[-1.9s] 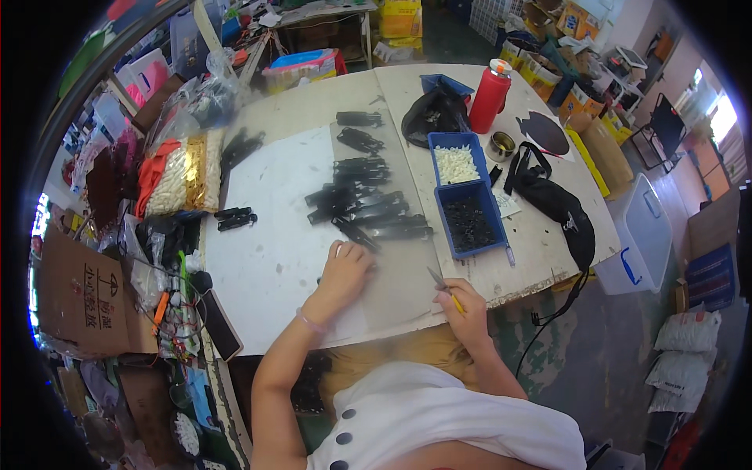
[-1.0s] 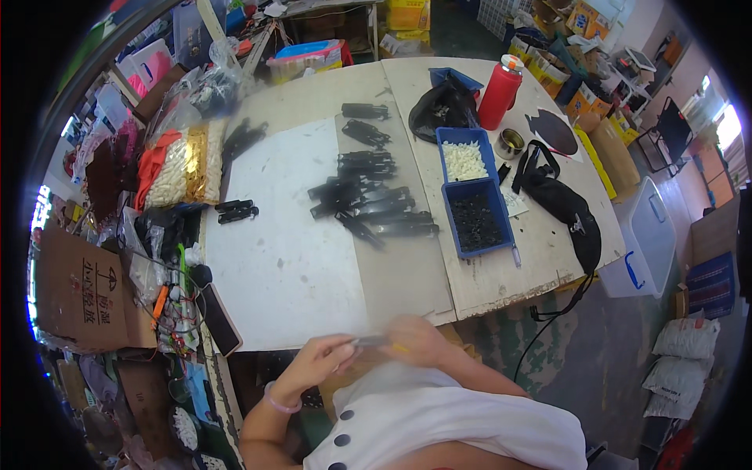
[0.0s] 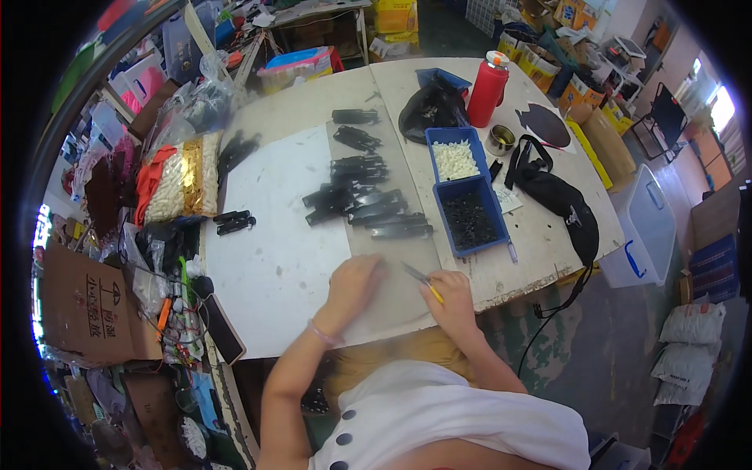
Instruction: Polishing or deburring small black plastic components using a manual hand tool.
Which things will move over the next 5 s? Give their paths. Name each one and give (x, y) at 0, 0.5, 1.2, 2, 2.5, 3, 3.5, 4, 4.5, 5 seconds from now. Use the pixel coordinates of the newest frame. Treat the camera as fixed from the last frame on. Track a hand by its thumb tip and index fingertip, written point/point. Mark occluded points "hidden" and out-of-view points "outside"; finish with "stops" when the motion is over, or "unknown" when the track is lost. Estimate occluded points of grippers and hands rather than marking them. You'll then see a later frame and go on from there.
yellow-handled pliers: (427, 283) (397, 338) (423, 312) (412, 284) (406, 286) (400, 312) (404, 295) (433, 288) (412, 290) (396, 335)
bunch of black plastic clips: (374, 269) (358, 347) hidden hidden hidden hidden hidden hidden hidden hidden
bunch of black plastic clips: (401, 231) (401, 231) (401, 228) (374, 275) (359, 281) (361, 328) hidden hidden hidden hidden
bunch of black plastic clips: (395, 220) (395, 220) (391, 217) (356, 265) (361, 267) (361, 267) (361, 267) (373, 271) (380, 281) (358, 347)
left hand: (380, 274)/(380, 260) (363, 337)/(372, 348) (414, 249)/(416, 221) (377, 276)/(375, 259) (363, 271)/(360, 259) (364, 314)/(374, 319) (320, 370)/(326, 359) (388, 273)/(392, 262) (381, 280)/(376, 267) (360, 338)/(367, 346)
right hand: (424, 288)/(429, 285) (390, 343)/(398, 333) (414, 316)/(416, 311) (407, 289)/(412, 283) (401, 292)/(406, 285) (396, 320)/(402, 315) (400, 301)/(401, 303) (429, 297)/(432, 294) (406, 294)/(413, 291) (391, 340)/(399, 332)

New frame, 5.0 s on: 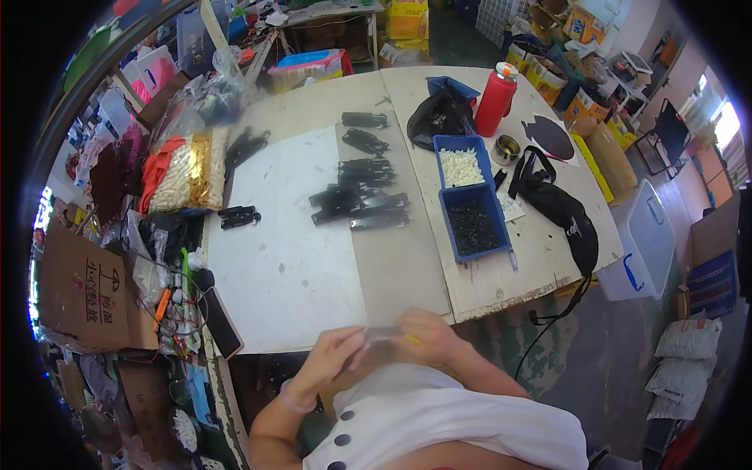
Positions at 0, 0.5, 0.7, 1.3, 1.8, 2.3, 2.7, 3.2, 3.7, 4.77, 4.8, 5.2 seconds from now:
yellow-handled pliers: (397, 336) (404, 306) (401, 318) (410, 273) (373, 340) (415, 303) (429, 266) (410, 313) (404, 306) (416, 285) (413, 286) (382, 337)
bunch of black plastic clips: (335, 214) (335, 214) (336, 208) (373, 260) (319, 371) hidden hidden hidden hidden hidden hidden hidden
bunch of black plastic clips: hidden (382, 203) (382, 203) (382, 203) (382, 203) (379, 202) (384, 245) (375, 318) hidden hidden hidden hidden
bunch of black plastic clips: (380, 220) (380, 220) (380, 220) (380, 220) (380, 220) (380, 220) (380, 220) (380, 220) (380, 220) (382, 272) (379, 274) (297, 395)
left hand: (362, 336)/(368, 346) (338, 305)/(339, 284) (353, 210)/(351, 185) (378, 263)/(377, 246) (325, 369)/(332, 372) (401, 205)/(398, 188) (394, 248)/(392, 230) (375, 310)/(383, 324) (327, 375)/(336, 368) (384, 276)/(381, 264) (382, 277)/(379, 266) (332, 373)/(341, 375)
right hand: (392, 340)/(400, 333) (399, 314)/(405, 310) (394, 324)/(400, 320) (402, 278)/(408, 273) (371, 348)/(375, 339) (406, 309)/(409, 304) (422, 273)/(425, 269) (404, 316)/(410, 306) (401, 315)/(402, 308) (407, 288)/(412, 284) (405, 290)/(410, 286) (379, 343)/(383, 338)

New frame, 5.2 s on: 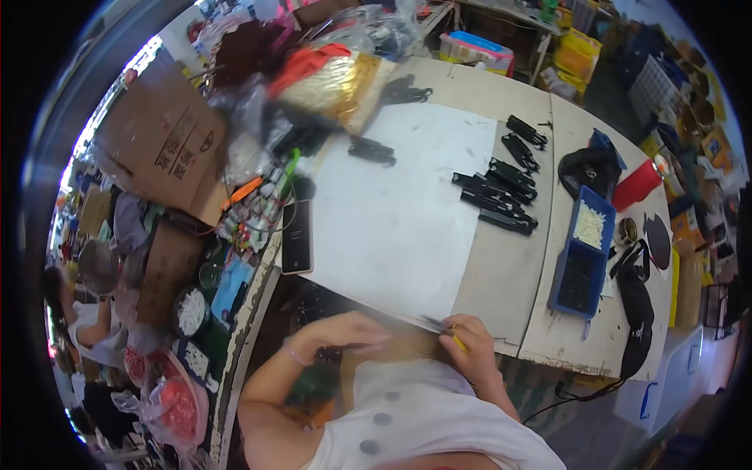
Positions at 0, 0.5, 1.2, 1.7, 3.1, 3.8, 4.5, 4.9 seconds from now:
yellow-handled pliers: (449, 333) (508, 319) (496, 323) (517, 300) (496, 332) (512, 300) (438, 349) (479, 313)
bunch of black plastic clips: (505, 222) (505, 222) (501, 219) (470, 247) hidden hidden hidden hidden
bunch of black plastic clips: (484, 202) (484, 202) (484, 202) (484, 202) (466, 210) (497, 266) (406, 340) hidden
left hand: (381, 341)/(385, 346) (346, 332)/(341, 326) (522, 231)/(531, 220) (483, 245)/(490, 238) (494, 220)/(506, 211) (491, 267)/(495, 252) (403, 341)/(405, 350) (427, 275)/(440, 258)
right hand: (444, 337)/(449, 334) (501, 323)/(502, 322) (488, 327)/(491, 325) (513, 305)/(512, 303) (488, 333)/(490, 332) (507, 300)/(508, 296) (429, 355)/(434, 343) (471, 318)/(476, 315)

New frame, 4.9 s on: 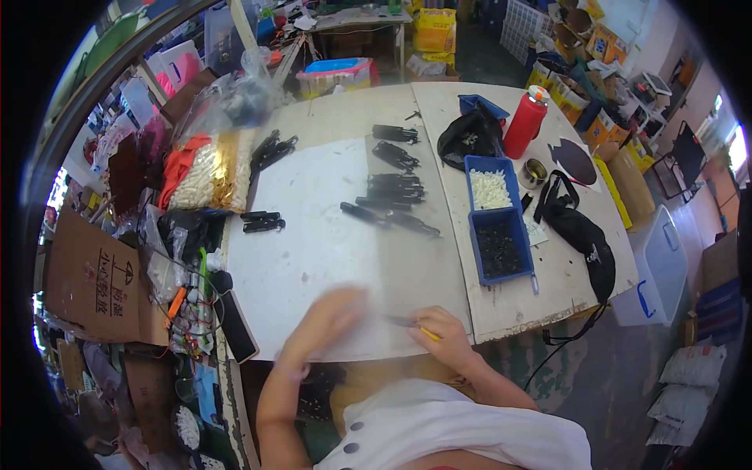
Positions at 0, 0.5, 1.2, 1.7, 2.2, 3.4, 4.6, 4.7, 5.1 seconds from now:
yellow-handled pliers: (416, 325) (441, 305) (417, 310) (404, 320) (419, 301) (441, 277) (459, 307) (459, 308) (438, 314)
bunch of black plastic clips: (364, 215) (349, 255) (380, 300) (309, 392) hidden hidden hidden hidden hidden
bunch of black plastic clips: (414, 224) (414, 224) (414, 224) (414, 224) (414, 224) hidden (399, 289) (413, 290) (403, 299)
bunch of black plastic clips: (383, 204) (383, 204) (383, 204) (383, 204) (383, 204) (349, 283) stops
pile of black plastic clips: (395, 187) (395, 187) (395, 187) (395, 187) (395, 187) (380, 263) (369, 269) stops
bunch of black plastic clips: (395, 156) (395, 156) (395, 156) (395, 156) hidden (381, 244) (374, 242) stops
bunch of black plastic clips: (395, 134) (395, 134) (395, 134) (395, 134) (389, 135) (395, 231) (385, 228) stops
left hand: (355, 313)/(360, 293) (372, 259)/(371, 246) (383, 302)/(383, 294) (319, 403)/(315, 377) (412, 143)/(405, 125) (413, 266)/(414, 250) (415, 293)/(417, 278) (421, 293)/(426, 277) (409, 301)/(408, 287)
right hand: (411, 333)/(415, 328) (434, 312)/(437, 308) (407, 316)/(412, 311) (398, 329)/(402, 324) (415, 311)/(417, 308) (433, 290)/(436, 281) (454, 314)/(449, 315) (456, 315)/(454, 314) (433, 316)/(439, 312)

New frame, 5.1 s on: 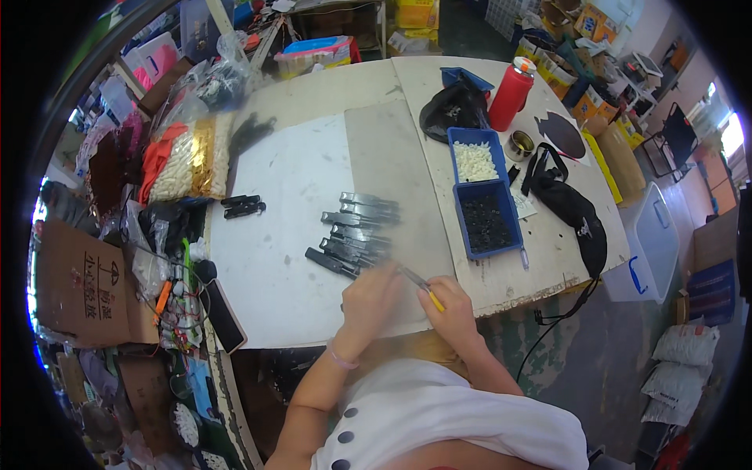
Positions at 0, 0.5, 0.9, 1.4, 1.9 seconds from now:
yellow-handled pliers: (428, 290) (385, 331) (422, 304) (401, 300) (364, 347)
bunch of black plastic clips: (390, 276) (301, 373) hidden hidden hidden
bunch of black plastic clips: (333, 263) (333, 263) (328, 262) (369, 292) (313, 375)
left hand: (397, 278)/(395, 263) (311, 369)/(313, 361) (351, 285)/(358, 271) (370, 294)/(369, 279) (319, 366)/(328, 367)
right hand: (423, 293)/(428, 288) (380, 340)/(383, 333) (416, 312)/(418, 308) (395, 306)/(397, 298) (363, 355)/(368, 344)

